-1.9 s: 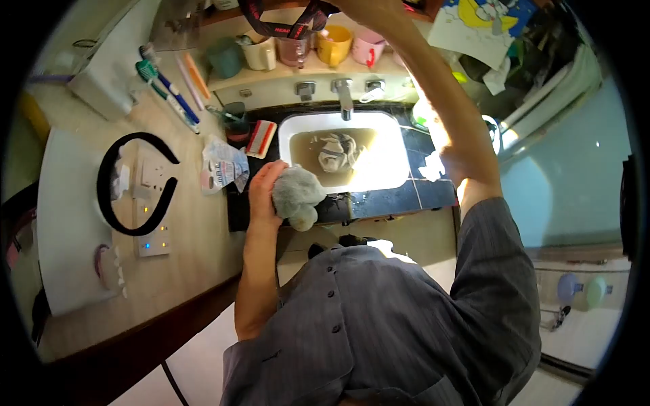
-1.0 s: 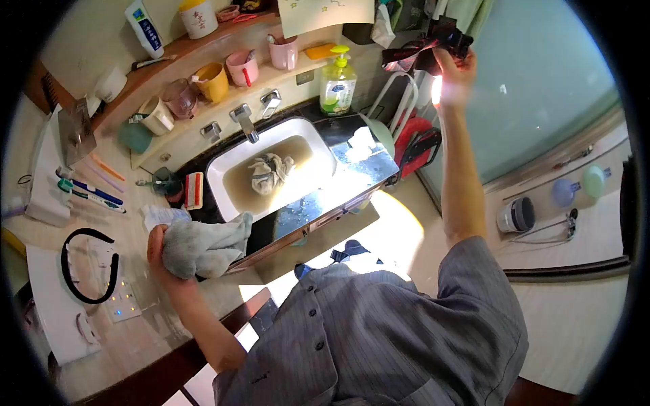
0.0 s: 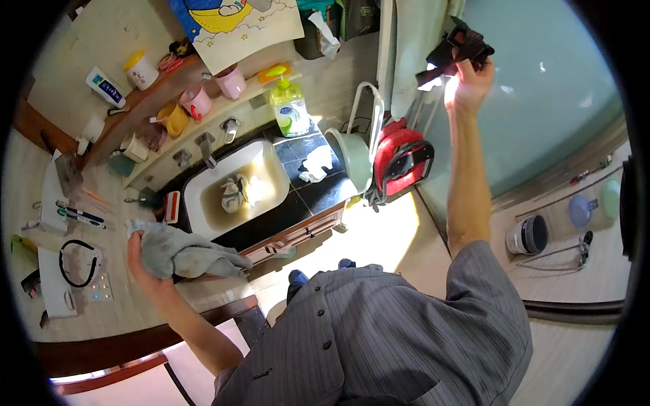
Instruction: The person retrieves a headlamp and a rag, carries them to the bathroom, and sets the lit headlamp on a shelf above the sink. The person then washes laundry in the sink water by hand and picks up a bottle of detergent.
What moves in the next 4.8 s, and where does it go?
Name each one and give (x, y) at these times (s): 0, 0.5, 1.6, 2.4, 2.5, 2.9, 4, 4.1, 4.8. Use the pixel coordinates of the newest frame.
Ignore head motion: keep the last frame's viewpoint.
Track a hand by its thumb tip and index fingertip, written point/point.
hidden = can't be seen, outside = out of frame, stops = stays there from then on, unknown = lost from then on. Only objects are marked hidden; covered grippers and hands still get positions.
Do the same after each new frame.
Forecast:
black headlamp with strap: (457, 53) (399, 60) (251, 141) (271, 104) (269, 103) (306, 88) (312, 140) (313, 143) (325, 162)
grey-green rag: (185, 254) (211, 195) (250, 199) (274, 193) (286, 197) (306, 192) (309, 189) (311, 193) (313, 208)
left hand: (133, 239)/(137, 232) (195, 158)/(201, 157) (245, 149)/(252, 143) (275, 154)/(283, 146) (293, 154)/(303, 144) (325, 140)/(322, 139) (280, 139)/(312, 154) (283, 141)/(316, 155) (301, 149)/(321, 164)
right hand: (458, 52)/(472, 47) (398, 67)/(413, 52) (275, 127)/(263, 101) (280, 111)/(267, 73) (284, 107)/(269, 67) (304, 95)/(309, 54) (316, 149)/(325, 110) (317, 156)/(324, 117) (328, 175)/(336, 138)

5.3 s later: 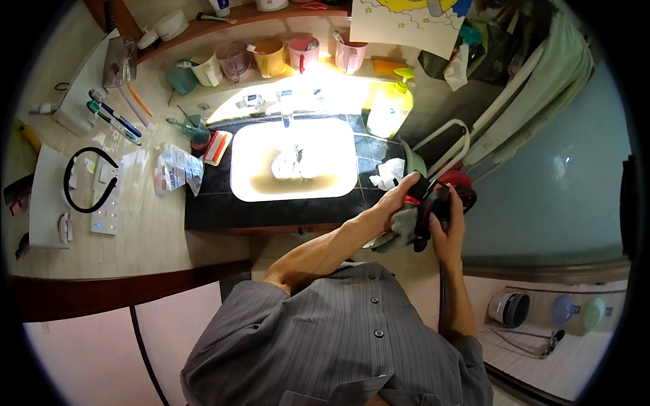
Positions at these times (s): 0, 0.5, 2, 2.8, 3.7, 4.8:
black headlamp with strap: (429, 198) (427, 202) (422, 224) (423, 209) (409, 199) (418, 202)
grey-green rag: (399, 229) (395, 231) (386, 245) (385, 234) (385, 229) (394, 231)
left hand: (416, 174)/(427, 192) (413, 176)/(422, 194) (401, 197)/(408, 212) (401, 194)/(406, 193) (406, 204)/(402, 191) (403, 182)/(407, 188)
right hand: (431, 216)/(450, 185) (426, 213)/(442, 191) (433, 240)/(426, 215) (444, 216)/(430, 195) (425, 210)/(427, 192) (447, 202)/(439, 192)

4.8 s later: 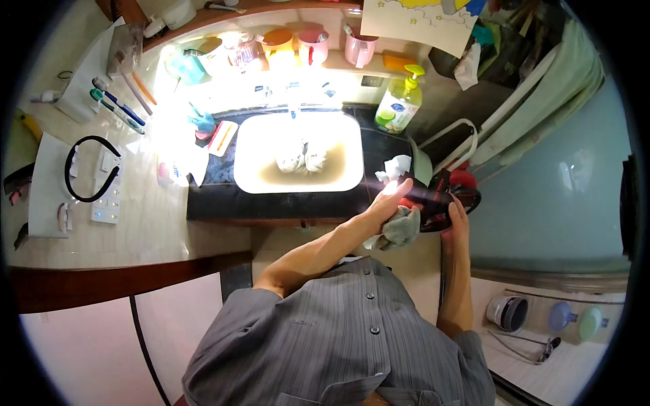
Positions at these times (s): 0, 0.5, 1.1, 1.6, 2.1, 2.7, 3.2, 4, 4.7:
black headlamp with strap: (425, 200) (431, 196) (421, 183) (401, 166) (409, 183) (447, 189) (466, 180) (543, 114) outside
grey-green rag: (399, 228) (403, 229) (392, 223) (374, 221) (396, 231) (435, 243) (414, 235) (265, 200) (238, 178)
left hand: (410, 179)/(414, 186) (413, 173)/(422, 195) (408, 176)/(408, 179) (386, 180)/(386, 188) (413, 197)/(410, 199) (452, 209)/(449, 211) (425, 200)/(422, 196) (250, 139)/(259, 138) (225, 117)/(229, 120)
right hand: (453, 202)/(445, 191) (451, 209)/(450, 194) (438, 187)/(432, 181) (417, 182)/(415, 179) (430, 189)/(423, 186) (447, 209)/(462, 182) (465, 189)/(475, 172) (551, 132)/(551, 96) outside

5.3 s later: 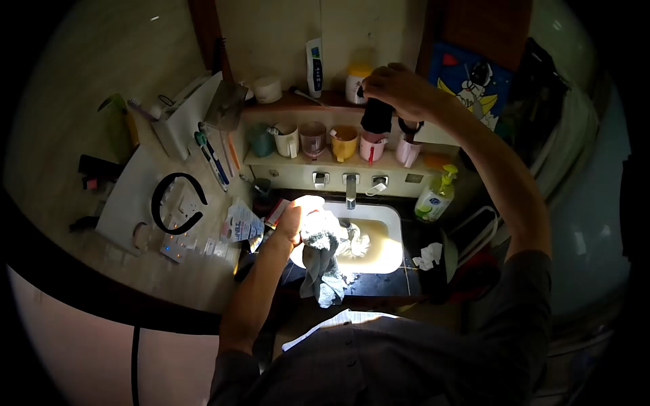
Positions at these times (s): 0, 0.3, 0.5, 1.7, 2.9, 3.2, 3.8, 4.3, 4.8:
black headlamp with strap: (380, 110) (379, 67) (369, 53) (353, 70) (360, 71) (351, 59) (349, 64) stops
grey-green rag: (322, 254) (324, 254) (323, 254) (329, 252) (329, 247) (328, 246) (332, 247) stops
left hand: (316, 201)/(322, 200) (323, 202)/(328, 203) (320, 204)/(321, 206) (325, 202)/(330, 203) (328, 201)/(333, 204) (326, 199)/(329, 201) (333, 198)/(334, 201) (339, 200)/(340, 206) (331, 198)/(334, 201)
right hand: (393, 103)/(372, 96) (392, 58)/(369, 50) (381, 50)/(357, 37) (368, 70)/(342, 50) (373, 67)/(344, 49) (365, 60)/(346, 40) (362, 71)/(359, 50) stops

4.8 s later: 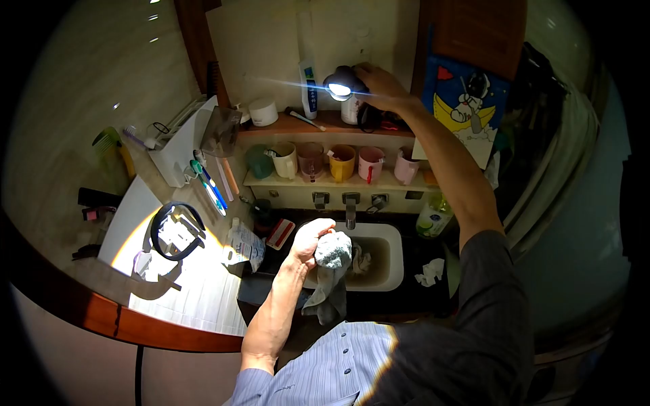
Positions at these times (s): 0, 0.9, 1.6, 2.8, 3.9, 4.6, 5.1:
black headlamp with strap: (343, 84) (348, 85) (352, 83) (352, 88) (352, 88) (352, 88) (390, 157)
grey-green rag: (331, 270) (336, 266) (336, 264) (333, 260) (317, 267) (317, 262) (322, 261)
left hand: (328, 222)/(331, 225) (335, 216)/(338, 219) (337, 217)/(340, 219) (328, 214)/(331, 216) (307, 252)/(312, 253) (311, 245)/(313, 244) unknown
right hand: (356, 94)/(353, 73) (356, 92)/(351, 72) (358, 93)/(353, 71) (365, 105)/(369, 62) (360, 295)/(361, 290) (381, 107)/(376, 70) unknown

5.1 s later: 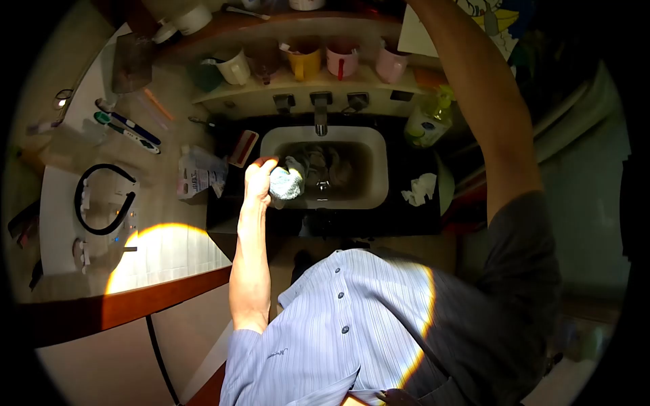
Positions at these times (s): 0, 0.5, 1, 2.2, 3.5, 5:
black headlamp with strap: (365, 47) (404, 125) (421, 173) (428, 172) (421, 171) (416, 166)
grey-green rag: (286, 179) (293, 176) (299, 173) (296, 170) (297, 175) (304, 173)

